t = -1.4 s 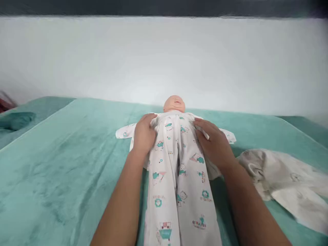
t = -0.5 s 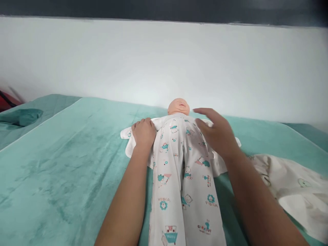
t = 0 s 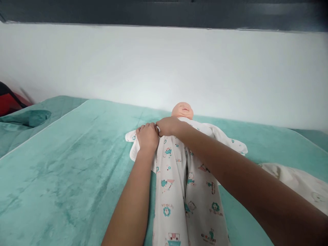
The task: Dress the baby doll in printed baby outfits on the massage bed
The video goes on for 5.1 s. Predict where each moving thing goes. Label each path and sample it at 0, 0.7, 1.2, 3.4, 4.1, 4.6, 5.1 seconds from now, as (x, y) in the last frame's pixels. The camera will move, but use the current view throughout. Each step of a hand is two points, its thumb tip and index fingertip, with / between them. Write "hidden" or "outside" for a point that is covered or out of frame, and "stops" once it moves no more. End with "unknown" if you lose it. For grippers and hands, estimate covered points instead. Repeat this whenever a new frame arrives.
baby doll with white cloth body: (181, 127) (198, 129) (183, 128) (168, 127) (174, 126) stops
white baby pants with teal print: (187, 184) (187, 184) (187, 184) (187, 184) (186, 178) (185, 211) outside
white baby shirt with teal print: (154, 145) (165, 149) (159, 147) (209, 154) (209, 161) stops
left hand: (154, 128)/(155, 130) (147, 133)/(149, 125) (149, 130)/(150, 123) (196, 125)/(197, 122) (177, 128)/(172, 126) (169, 144)/(160, 148) (162, 173)/(159, 164)
right hand: (162, 134)/(163, 136) (175, 121)/(177, 120) (183, 117)/(176, 115) (234, 131)/(234, 125) (188, 137)/(192, 132) (197, 142)/(207, 151) (201, 177)/(204, 173)

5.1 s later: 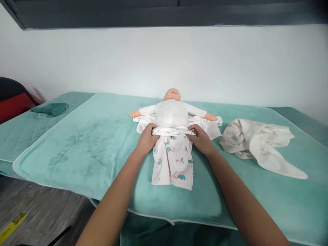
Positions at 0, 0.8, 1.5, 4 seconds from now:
white baby pants with teal print: (173, 156) (174, 167) (182, 212) (131, 164)
white baby shirt with teal print: (195, 125) (195, 125) (195, 125) (174, 131)
left hand: (159, 134)/(157, 130) (171, 198)/(168, 150) (169, 207)/(178, 181) (112, 137)/(120, 125)
right hand: (186, 135)/(189, 133) (178, 193)/(188, 149) (200, 204)/(190, 191) (167, 108)/(172, 113)

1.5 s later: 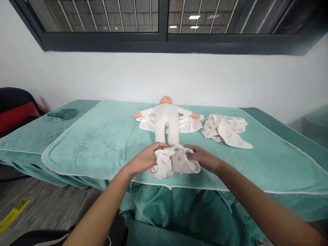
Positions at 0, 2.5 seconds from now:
white baby pants with teal print: (173, 161) (138, 147)
white baby shirt with teal print: (183, 124) (169, 127)
left hand: (165, 159)/(170, 148) (123, 129)/(129, 121)
right hand: (182, 155)/(178, 155) (163, 110)/(167, 114)

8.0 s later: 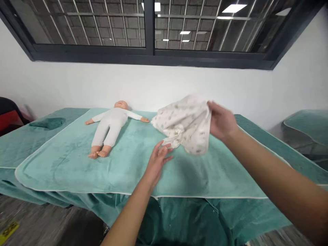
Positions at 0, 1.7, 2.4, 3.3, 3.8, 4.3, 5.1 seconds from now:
cream printed baby shirt with snaps: (189, 124) (141, 169) (145, 170) (169, 150) (166, 144) (166, 141) (162, 141)
cream printed baby pants: (173, 133) (199, 132) (237, 150) stops
left hand: (166, 148)/(165, 142) (105, 179)/(91, 175) (133, 147)/(140, 144) (131, 131)/(132, 127) (157, 135)/(159, 133) (160, 129)/(158, 125) (145, 139)/(147, 135)
right hand: (208, 101)/(194, 107) (203, 131)/(205, 129) (160, 155)/(162, 143) (200, 128)/(196, 128) (168, 133)/(167, 131) (168, 129)/(171, 124) (167, 129)/(168, 126)

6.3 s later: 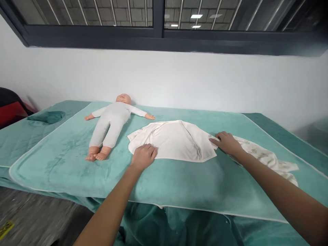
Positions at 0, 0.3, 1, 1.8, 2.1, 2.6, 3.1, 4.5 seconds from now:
baby doll with white cloth body: (115, 117) (115, 117) (115, 117) (114, 116) (132, 110) (180, 131) (178, 133) (179, 135)
cream printed baby shirt with snaps: (174, 141) (175, 142) (163, 141) (163, 141) (163, 141) (163, 141) (163, 141) (161, 139)
left hand: (156, 149)/(152, 154) (156, 149)/(153, 153) (149, 146)/(148, 149) (110, 147)/(104, 146) (127, 151)/(122, 148) (187, 184)/(180, 173) (167, 164)/(165, 154) (161, 127)/(160, 130)
right hand: (211, 139)/(217, 141) (214, 141)/(219, 145) (183, 120)/(184, 117) (118, 104)/(120, 105) (139, 99)/(141, 100) (183, 112)/(180, 112) (177, 110)/(181, 106) (169, 118)/(167, 116)

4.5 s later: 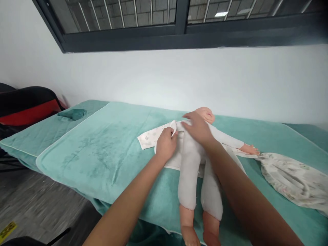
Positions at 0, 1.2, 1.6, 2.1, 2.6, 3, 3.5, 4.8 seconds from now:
baby doll with white cloth body: (199, 145) (202, 147) (192, 141) (180, 139) (183, 144) (191, 143) (184, 147) (189, 138)
cream printed baby shirt with snaps: (175, 147) (197, 148) (202, 146) (200, 154) (213, 144) (203, 140) (185, 141) (190, 131)
left hand: (176, 133)/(176, 136) (204, 123)/(207, 123) (224, 120)/(221, 117) (217, 127)/(211, 124) (218, 133)/(210, 126) (201, 120)/(208, 111) (158, 143)/(162, 137) (176, 131)/(174, 125)

